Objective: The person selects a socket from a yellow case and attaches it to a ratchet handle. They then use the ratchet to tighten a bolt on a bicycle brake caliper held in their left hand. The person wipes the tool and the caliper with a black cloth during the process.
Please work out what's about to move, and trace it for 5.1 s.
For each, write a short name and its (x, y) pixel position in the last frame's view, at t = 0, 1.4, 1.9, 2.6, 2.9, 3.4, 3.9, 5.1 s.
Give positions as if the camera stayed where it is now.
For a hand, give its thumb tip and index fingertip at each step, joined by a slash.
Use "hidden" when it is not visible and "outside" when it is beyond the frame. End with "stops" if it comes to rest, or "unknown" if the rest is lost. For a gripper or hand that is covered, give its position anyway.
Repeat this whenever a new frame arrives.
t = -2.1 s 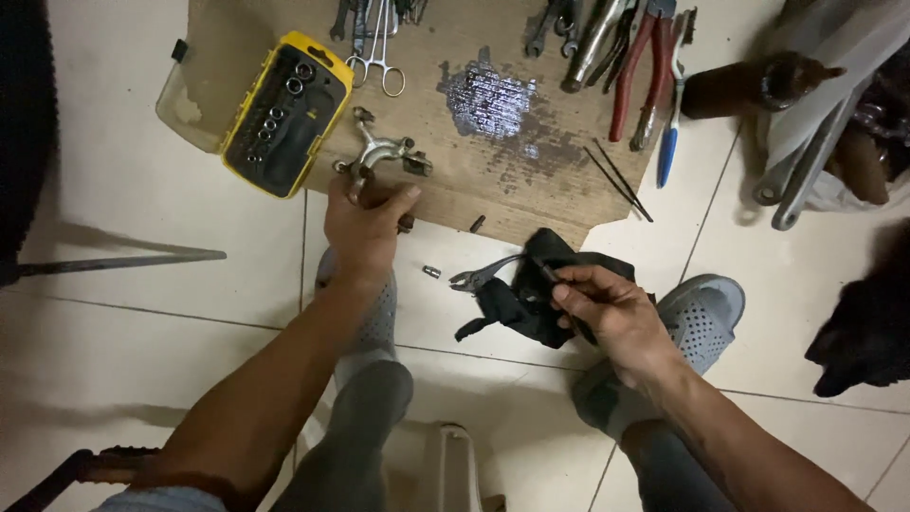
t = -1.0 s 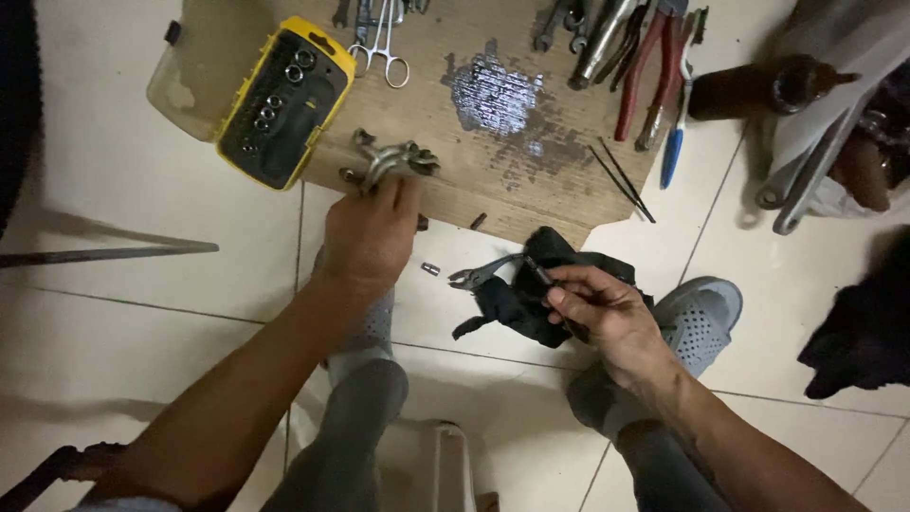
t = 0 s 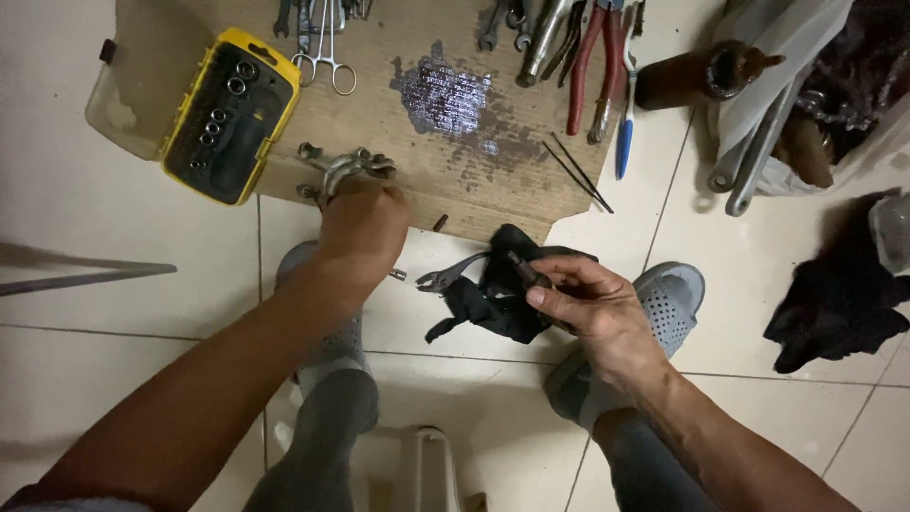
black and yellow ratchet driver handle: (545, 287) (538, 304) (548, 302) (565, 294) (567, 296) (577, 300) (579, 302) (552, 306)
left hand: (381, 206)/(379, 203) (444, 249)/(430, 260) (438, 213)/(427, 202) (481, 259)/(485, 248) (503, 272)/(514, 264) (505, 275)/(523, 257) (520, 285)/(531, 262) (508, 288)/(510, 274)
right hand: (524, 297)/(533, 260) (521, 318)/(520, 295) (525, 318)/(525, 292) (545, 305)/(546, 276) (551, 310)/(550, 281) (551, 317)/(551, 287) (554, 318)/(553, 289) (550, 319)/(533, 296)

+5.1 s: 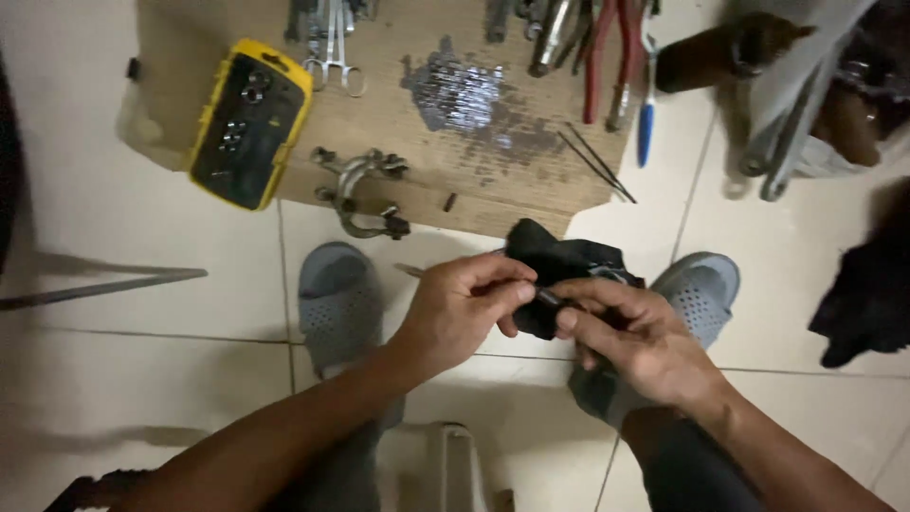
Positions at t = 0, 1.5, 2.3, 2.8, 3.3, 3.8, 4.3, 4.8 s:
black and yellow ratchet driver handle: (572, 309) (570, 299) (574, 313) (588, 317) (589, 317) (585, 318) (570, 310) (586, 300)
small silver socket: hidden hidden (519, 291) (513, 287) (524, 290) (523, 284) (527, 280) (521, 267)
left hand: (526, 291)/(529, 277) (405, 216)/(396, 228) (502, 284)/(523, 273) (508, 288)/(523, 283) (508, 288)/(529, 288) (510, 287)/(527, 279) (517, 279)/(532, 274) (502, 248)/(535, 255)

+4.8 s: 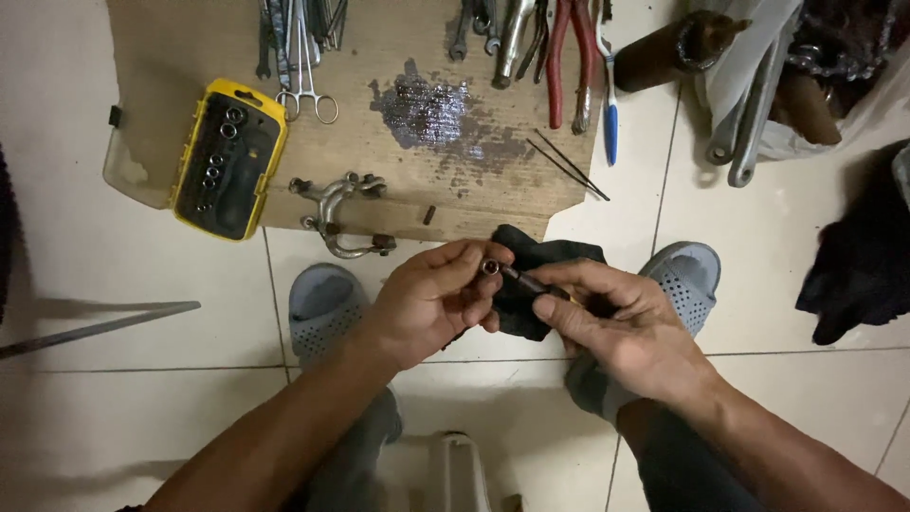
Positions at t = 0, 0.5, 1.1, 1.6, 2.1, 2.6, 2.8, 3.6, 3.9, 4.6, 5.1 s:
black and yellow ratchet driver handle: (556, 294) (558, 299) (544, 306) (540, 310) (519, 311) (526, 310) (524, 309) (533, 293) (533, 291) (588, 259) (594, 262)
small silver socket: (491, 267) (495, 264) (495, 281) (490, 288) (489, 287) (488, 285) (487, 285) (484, 282) (486, 278) (523, 229) (554, 246)
left hand: (470, 250)/(503, 254) (482, 248)/(509, 259) (486, 270)/(500, 274) (482, 270)/(497, 276) (476, 274)/(490, 281) (481, 278)/(493, 286) (479, 271)/(493, 276) (474, 282)/(477, 282) (472, 279)/(479, 276) (516, 233)/(536, 228) (548, 244)/(567, 229)
right hand: (546, 314)/(531, 287) (542, 323)/(527, 289) (532, 321)/(522, 290) (522, 324)/(508, 307) (514, 319)/(502, 290) (517, 328)/(500, 301) (515, 321)/(504, 296) (520, 312)/(512, 290) (521, 307)/(510, 281) (590, 276)/(579, 236) (589, 275)/(581, 237)

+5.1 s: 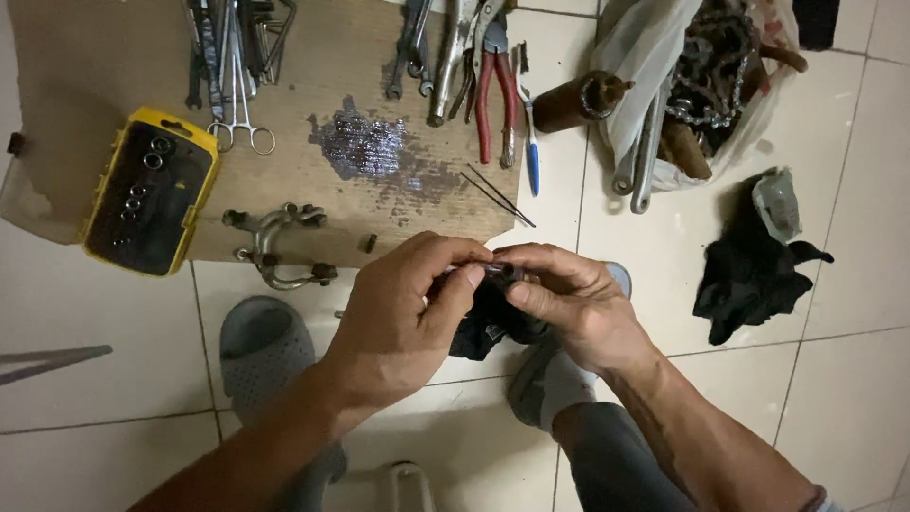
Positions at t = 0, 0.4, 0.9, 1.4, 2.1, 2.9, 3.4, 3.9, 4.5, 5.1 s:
black and yellow ratchet driver handle: (515, 282) (513, 281) (510, 283) (520, 280) (528, 285) (515, 297) (512, 300) (504, 300) (501, 301) (496, 301)
small silver socket: (478, 267) (481, 269) (480, 270) (486, 274) (488, 277) (475, 288) (470, 290) (467, 290) (454, 293) (445, 298)
left hand: (472, 265)/(489, 253) (474, 280)/(485, 259) (473, 285)/(487, 261) (474, 287)/(488, 261) (467, 294)/(487, 262) (462, 301)/(470, 277) (456, 299)/(468, 283) (455, 301)/(466, 290) (439, 297)/(447, 289) (431, 300)/(441, 296)
right hand: (512, 293)/(502, 260) (518, 297)/(506, 264) (512, 302)/(501, 267) (511, 301)/(495, 267) (509, 302)/(490, 272) (509, 311)/(484, 281) (509, 314)/(485, 289) (506, 314)/(487, 287) (501, 317)/(481, 293) (499, 318)/(484, 295)

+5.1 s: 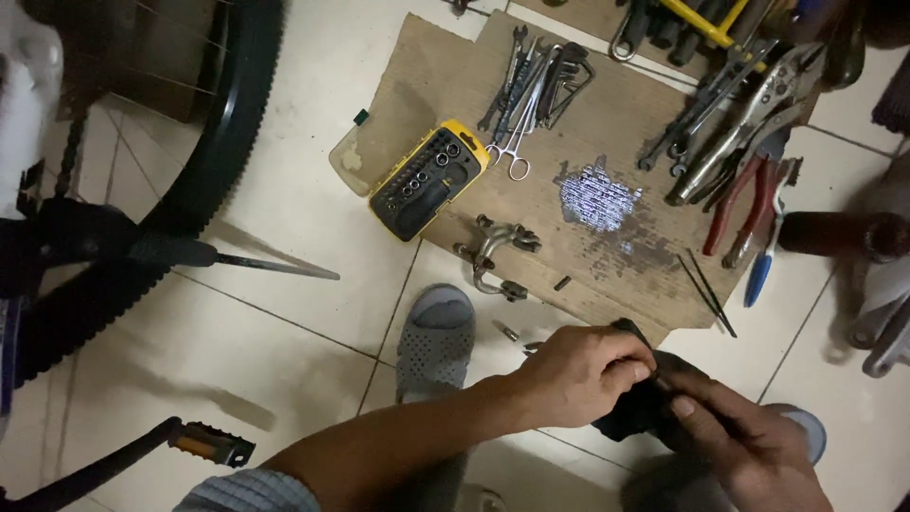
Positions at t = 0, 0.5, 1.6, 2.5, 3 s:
black and yellow ratchet driver handle: (682, 398) (678, 399) (700, 406) (694, 409) (683, 410)
small silver socket: (650, 374) (646, 376) (642, 371) (644, 385) (638, 391)
left hand: (636, 370)/(644, 370) (633, 374)/(639, 371) (650, 333)/(638, 370) (647, 361)/(622, 378) (641, 374)/(625, 377)
right hand: (682, 418)/(668, 386) (669, 427)/(665, 388) (664, 400)/(665, 383) (673, 405)/(662, 390) (669, 414)/(653, 403)

